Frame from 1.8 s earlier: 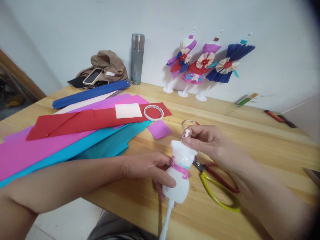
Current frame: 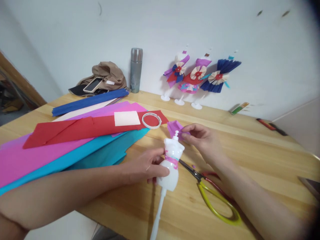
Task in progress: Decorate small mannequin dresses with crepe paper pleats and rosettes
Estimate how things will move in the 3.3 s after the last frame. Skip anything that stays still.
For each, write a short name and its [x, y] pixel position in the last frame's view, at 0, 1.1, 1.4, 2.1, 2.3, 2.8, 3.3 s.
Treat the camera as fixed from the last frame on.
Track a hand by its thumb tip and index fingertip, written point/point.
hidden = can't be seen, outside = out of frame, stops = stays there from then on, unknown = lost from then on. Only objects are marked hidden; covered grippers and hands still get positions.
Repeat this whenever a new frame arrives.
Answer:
bare white mini mannequin with pink waistband: [170, 167] [160, 148] [159, 155] [155, 158] [155, 158] [155, 158] [156, 154]
small purple crepe paper square: [175, 129] [178, 137] [175, 139] [161, 160] [162, 158] [142, 120] [150, 137]
left hand: [171, 174]/[170, 166] [165, 150]/[160, 154] [165, 151]/[157, 148] [165, 152]/[154, 159] [163, 151]/[155, 160] [140, 119]/[141, 120] [143, 138]/[144, 143]
right hand: [179, 134]/[183, 134] [178, 134]/[179, 129] [178, 135]/[177, 130] [168, 148]/[166, 148] [167, 149]/[166, 151] [171, 148]/[170, 152] [157, 167]/[148, 156]

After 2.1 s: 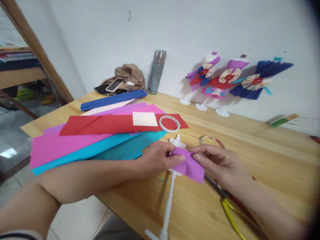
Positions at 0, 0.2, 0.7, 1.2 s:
small purple crepe paper square: [189, 165] [187, 163] [164, 122] [167, 140]
left hand: [185, 158]/[171, 163] [184, 156]/[173, 164] [159, 120]/[160, 121] [160, 140]/[160, 144]
right hand: [189, 154]/[185, 154] [188, 155]/[186, 156] [191, 154]/[189, 159] [175, 171]/[164, 159]

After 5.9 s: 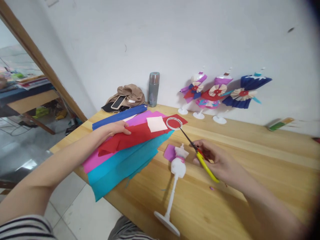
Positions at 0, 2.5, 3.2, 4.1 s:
scissors with yellow and red handles: [202, 157] hidden [231, 179] [230, 185]
red crepe paper sheet: [138, 135] [153, 177] [165, 172] [162, 176]
left hand: [132, 134]/[131, 134] [170, 169]/[178, 170] [190, 158]/[189, 158] [183, 165]/[188, 167]

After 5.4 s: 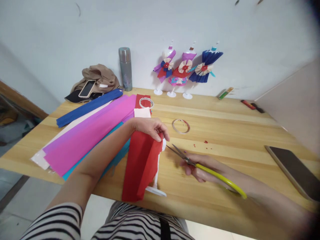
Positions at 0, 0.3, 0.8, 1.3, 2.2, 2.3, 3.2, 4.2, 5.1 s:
scissors with yellow and red handles: [205, 170] [199, 169] [198, 169] [200, 171] [196, 168] [197, 169] [203, 173] [190, 188] [180, 187]
left hand: [161, 147]/[167, 143] [163, 145]/[169, 140] [166, 149]/[171, 145] [165, 154]/[170, 150] [169, 160]/[174, 154] [169, 158]/[174, 154] [167, 157]/[165, 151] [169, 151]/[168, 151] [169, 149]/[169, 149]
right hand: [192, 171]/[179, 167] [182, 172]/[184, 174] [183, 175]/[178, 173] [187, 175]/[179, 175] [183, 174]/[182, 176] [185, 175]/[183, 176] [187, 181]/[195, 181] [172, 182]/[183, 183] [166, 175]/[174, 178]

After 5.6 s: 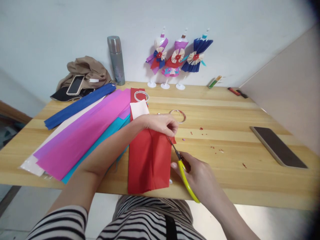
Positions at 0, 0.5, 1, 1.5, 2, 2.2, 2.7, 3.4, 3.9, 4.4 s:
scissors with yellow and red handles: [183, 171] [186, 166] [188, 162] [187, 161] [188, 160] [191, 160] [190, 158] [184, 154] [182, 155] [181, 155]
left hand: [170, 137]/[170, 138] [173, 134]/[171, 134] [174, 137]/[173, 137] [174, 137]/[174, 137] [176, 135]/[176, 134] [166, 133]/[172, 129] [166, 127]/[166, 127] [172, 126]/[167, 127] [171, 130]/[170, 131] [171, 130]/[170, 131]
right hand: [173, 160]/[174, 159] [174, 156]/[178, 158] [173, 156]/[181, 157] [174, 156]/[180, 156] [177, 152]/[179, 156] [178, 153]/[179, 156] [175, 155]/[182, 158] [172, 150]/[178, 154] [171, 149]/[177, 153] [173, 148]/[173, 149]

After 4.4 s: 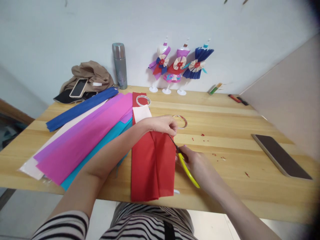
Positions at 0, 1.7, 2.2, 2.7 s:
scissors with yellow and red handles: [185, 163] [200, 157] stops
red crepe paper sheet: [152, 153] [145, 150] [139, 148] [115, 142]
pale pink paper square: [142, 113] [142, 113] [136, 111] [133, 110]
right hand: [175, 154]/[174, 155] [164, 152]/[162, 152] [146, 152]/[143, 149] [131, 152]/[123, 151]

